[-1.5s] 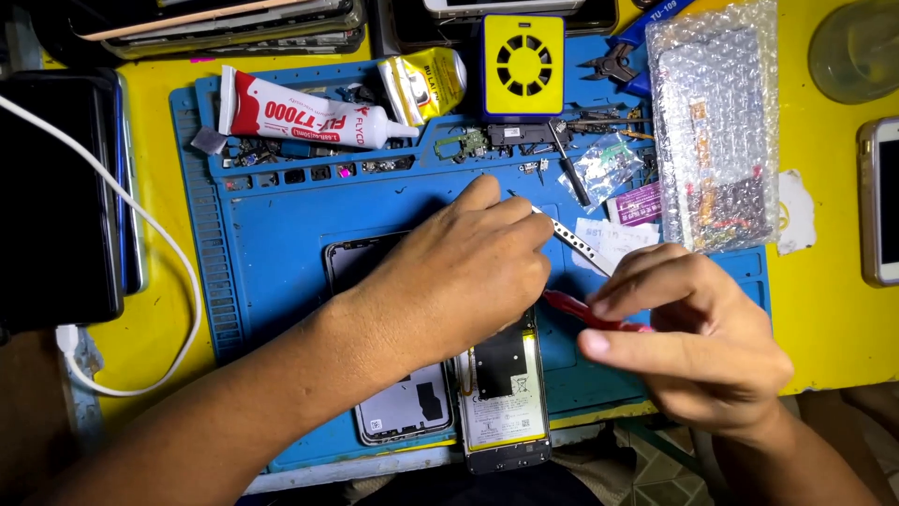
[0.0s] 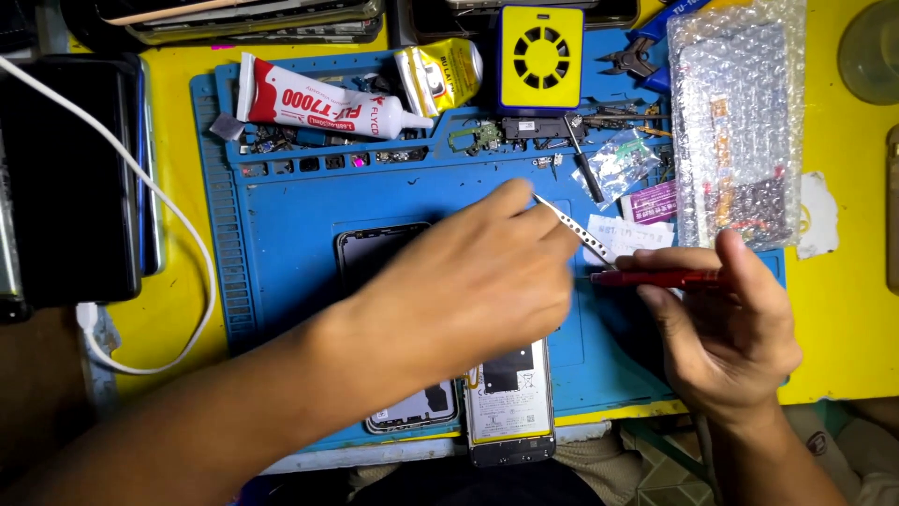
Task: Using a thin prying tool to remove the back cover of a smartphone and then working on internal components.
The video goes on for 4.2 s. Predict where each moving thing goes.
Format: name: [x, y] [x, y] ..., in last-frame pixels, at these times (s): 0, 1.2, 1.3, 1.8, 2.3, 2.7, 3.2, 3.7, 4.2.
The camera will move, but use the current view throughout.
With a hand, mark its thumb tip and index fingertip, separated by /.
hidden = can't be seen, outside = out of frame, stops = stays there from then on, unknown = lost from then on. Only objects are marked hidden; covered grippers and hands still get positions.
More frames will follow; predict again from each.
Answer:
red precision screwdriver: [663, 278] [663, 276] [663, 275] [662, 277] [661, 277] [614, 333] [503, 342] [468, 366] [470, 356]
left hand: [524, 281]/[513, 317] [550, 348]/[542, 369] [554, 346]/[541, 370] [562, 344]/[544, 370] [561, 339]/[542, 365] [476, 298]/[461, 311] [442, 305]/[425, 312] [432, 304]/[425, 314] [435, 311]/[417, 330]
right hand: [645, 293]/[730, 240] [648, 285]/[729, 229] [647, 286]/[728, 229] [647, 286]/[725, 226] [645, 288]/[722, 229] [607, 346]/[687, 294] [521, 358]/[532, 315] [475, 401]/[455, 385] [479, 391]/[468, 366]

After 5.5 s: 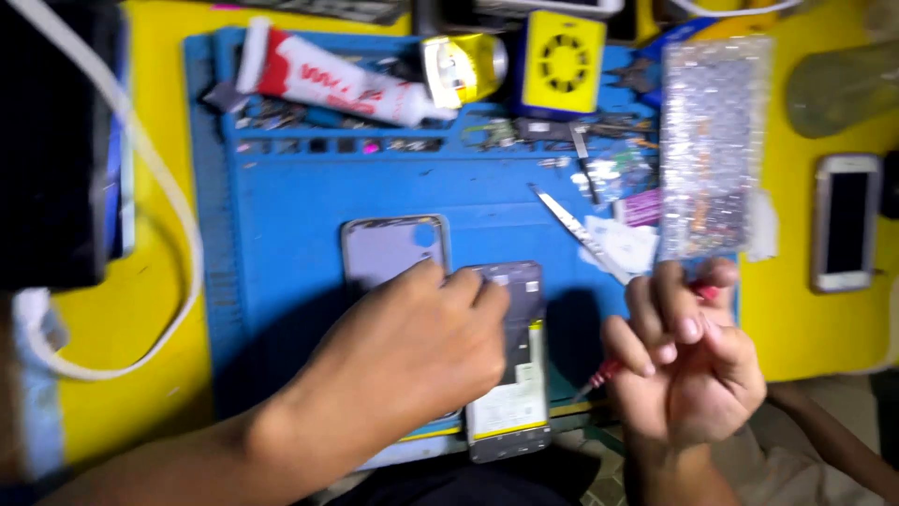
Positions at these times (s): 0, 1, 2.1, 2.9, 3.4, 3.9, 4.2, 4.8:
red precision screwdriver: [649, 337] [673, 402] [584, 284] [541, 288] [540, 282] [535, 284] [528, 298] [522, 289]
left hand: [465, 340]/[466, 360] [479, 332]/[437, 361] [468, 315]/[471, 327] [421, 361]/[403, 350] [443, 276]/[427, 286] [442, 279]/[423, 286] [443, 274]/[422, 285] [445, 270]/[412, 289]
right hand: [699, 327]/[723, 285] [714, 364]/[711, 346] [573, 302]/[620, 244] [535, 343]/[546, 283] [535, 344]/[540, 268] [544, 347]/[555, 275] [560, 323]/[550, 293] [548, 300]/[556, 242]

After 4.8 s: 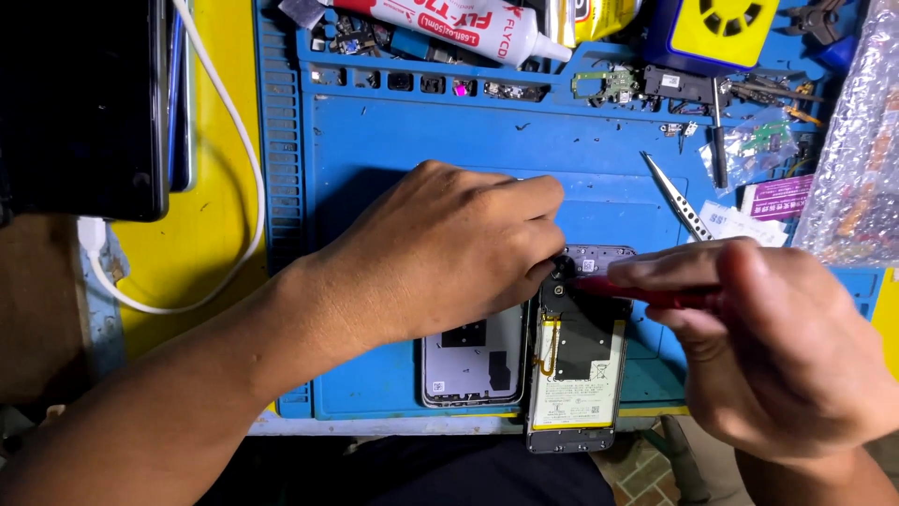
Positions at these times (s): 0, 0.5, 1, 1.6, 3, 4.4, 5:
red precision screwdriver: [653, 294] [639, 310] [601, 277] [589, 294] [685, 248] [652, 277] [657, 247]
left hand: [534, 246]/[494, 264] [534, 254]/[508, 258] [549, 264]/[511, 246] [534, 259]/[518, 246] [533, 262]/[527, 257] [536, 254]/[512, 262] [522, 251]/[509, 261]
right hand: [676, 308]/[735, 247] [600, 325]/[634, 315] [609, 339]/[611, 257] [599, 329]/[613, 270] [700, 248]/[763, 167] [668, 305]/[656, 263] [655, 293]/[668, 211]

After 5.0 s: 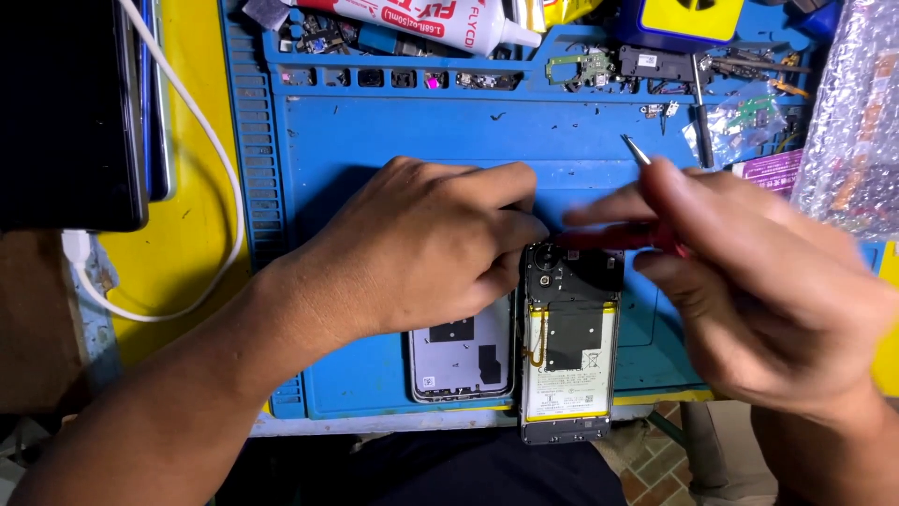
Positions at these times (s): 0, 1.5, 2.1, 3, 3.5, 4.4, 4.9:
red precision screwdriver: [627, 238] [661, 265] [672, 249] [660, 265] [654, 254] [659, 284] [677, 273]
left hand: [503, 246]/[491, 257] [534, 261]/[540, 253] [534, 269]/[550, 248] [551, 291]/[558, 245] [548, 295]/[551, 258] [560, 305]/[552, 248] [550, 303]/[541, 249]
right hand: [628, 284]/[634, 201] [666, 257]/[664, 253] [664, 271]/[694, 200] [670, 290]/[665, 255] [643, 276]/[698, 215] [673, 332]/[667, 299] [696, 299]/[719, 250]

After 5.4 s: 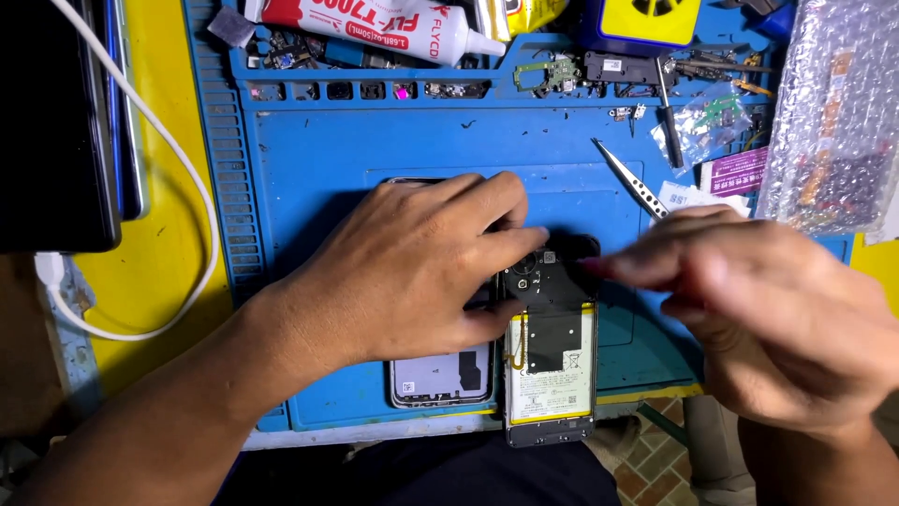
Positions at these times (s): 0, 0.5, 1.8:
red precision screwdriver: [643, 275] [655, 278] [740, 276]
left hand: [526, 300]/[519, 252] [523, 306]/[520, 252] [530, 325]/[545, 252]
right hand: [658, 314]/[677, 258] [657, 303]/[689, 249] [768, 284]/outside

